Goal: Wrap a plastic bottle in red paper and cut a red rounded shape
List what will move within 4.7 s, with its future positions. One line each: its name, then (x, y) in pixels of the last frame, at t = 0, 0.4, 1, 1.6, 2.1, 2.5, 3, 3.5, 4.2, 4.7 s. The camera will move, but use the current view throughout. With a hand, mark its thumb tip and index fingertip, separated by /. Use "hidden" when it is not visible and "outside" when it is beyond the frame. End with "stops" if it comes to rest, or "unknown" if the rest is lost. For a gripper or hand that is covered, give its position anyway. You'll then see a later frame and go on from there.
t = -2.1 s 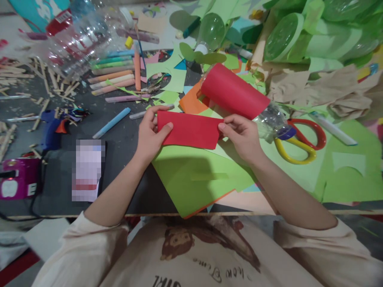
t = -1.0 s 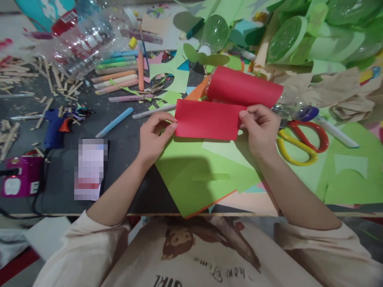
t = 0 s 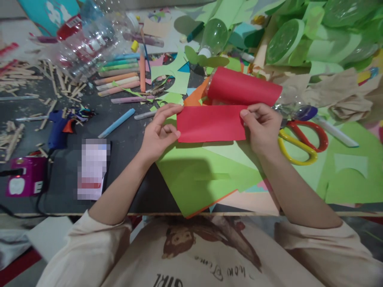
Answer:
folded red paper: (211, 124) (212, 115) (211, 117) (213, 124) (215, 156) (209, 151) (202, 146) stops
plastic bottle wrapped in red paper: (256, 92) (256, 92) (256, 92) (256, 92) (256, 92) (256, 92) (256, 92) (198, 142) (201, 70) (201, 70)
black pen: hidden hidden hidden hidden hidden hidden hidden (258, 97) (255, 99) (336, 75)
left hand: (183, 133)/(182, 109) (182, 126)/(180, 120) (181, 126)/(183, 119) (183, 135)/(176, 100) (195, 152)/(202, 151) (202, 162)/(214, 150) (206, 169)/(218, 154) (205, 168)/(210, 158) (207, 171)/(217, 154) (209, 173)/(220, 157)
right hand: (239, 111)/(243, 118) (243, 107)/(248, 115) (240, 109)/(247, 115) (243, 110)/(247, 115) (225, 129)/(222, 133) (200, 125)/(199, 129) (199, 115)/(194, 117) (204, 153)/(198, 127) (258, 98)/(253, 100) (356, 61)/outside

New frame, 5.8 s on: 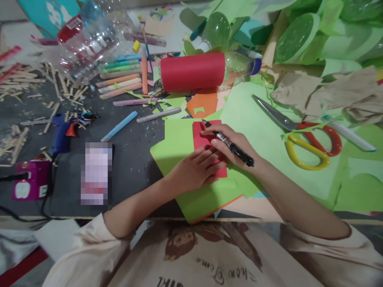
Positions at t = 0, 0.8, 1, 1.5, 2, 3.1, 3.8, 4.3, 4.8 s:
black pen: (229, 143) (220, 149) (221, 147) (230, 135) (233, 150) (234, 155) (231, 157) (232, 155) (236, 153)
left hand: (217, 175)/(224, 162) (216, 176)/(219, 165) (217, 176)/(220, 164) (213, 171)/(218, 166) (212, 173)/(220, 170) stops
right hand: (209, 141)/(202, 135) (201, 149)/(194, 141) (202, 148)/(195, 139) (211, 133)/(202, 127) (204, 147)/(199, 149) (202, 150)/(205, 153) (201, 151)/(206, 156) (204, 145)/(209, 152) (208, 141)/(213, 148)

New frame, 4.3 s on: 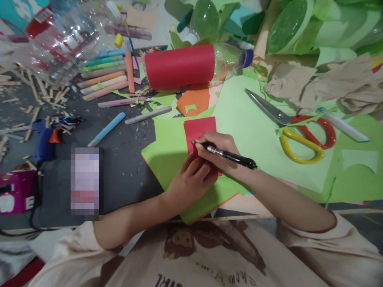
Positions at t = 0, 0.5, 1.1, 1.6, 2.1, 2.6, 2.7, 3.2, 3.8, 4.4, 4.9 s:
black pen: (226, 155) (230, 152) (238, 148) (240, 149) (237, 149) (237, 148) (238, 146) (251, 125) stops
left hand: (209, 174)/(215, 170) (209, 174)/(216, 170) (208, 174)/(216, 169) (208, 174)/(216, 169) (208, 173)/(215, 169) (208, 174)/(215, 169) (208, 173)/(215, 169) (203, 166)/(210, 157) stops
right hand: (197, 145)/(202, 152) (201, 141)/(206, 148) (205, 140)/(211, 146) (207, 139)/(213, 145) (207, 141)/(213, 147) (207, 139)/(213, 145) (209, 139)/(215, 145) (210, 122)/(223, 134) (213, 125)/(224, 135) (214, 126)/(226, 136) (215, 126)/(228, 136)

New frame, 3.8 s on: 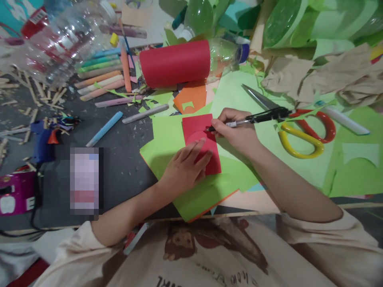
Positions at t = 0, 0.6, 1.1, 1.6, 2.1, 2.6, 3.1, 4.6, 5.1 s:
black pen: (249, 120) (249, 120) (250, 119) (252, 120) (254, 116) (256, 113) (256, 115) (246, 124) (258, 122)
left hand: (201, 165)/(209, 152) (200, 165)/(210, 152) (200, 166)/(210, 152) (202, 165)/(211, 151) (202, 165)/(211, 151) (202, 165)/(210, 152) (202, 165)/(211, 151) (202, 167)/(212, 158) (192, 151)/(188, 122)
right hand: (210, 122)/(221, 132) (212, 123)/(224, 132) (212, 123)/(225, 133) (214, 124)/(226, 133) (217, 126)/(229, 133) (218, 126)/(230, 133) (219, 126)/(230, 133) (215, 121)/(216, 105) (219, 119)/(221, 104)

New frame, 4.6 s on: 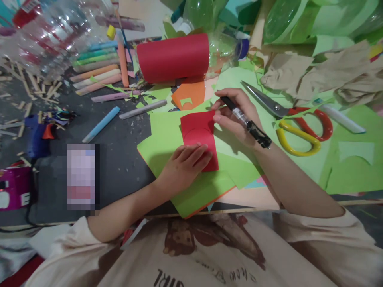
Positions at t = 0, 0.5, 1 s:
black pen: (244, 120) (256, 119) (255, 127)
left hand: (200, 164)/(209, 155) (190, 147)/(186, 118) (199, 152)/(209, 149)

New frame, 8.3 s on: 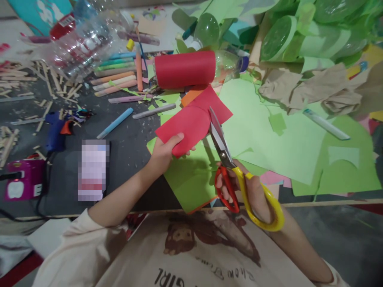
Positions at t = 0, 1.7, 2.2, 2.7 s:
folded red paper: (193, 124) (194, 125) (177, 125) (185, 138)
scissors with red and yellow handles: (230, 166) (236, 167) (230, 168) (223, 170)
left hand: (187, 132)/(188, 139) (163, 123)/(182, 127) (181, 129)/(181, 142) (192, 143)/(189, 155)

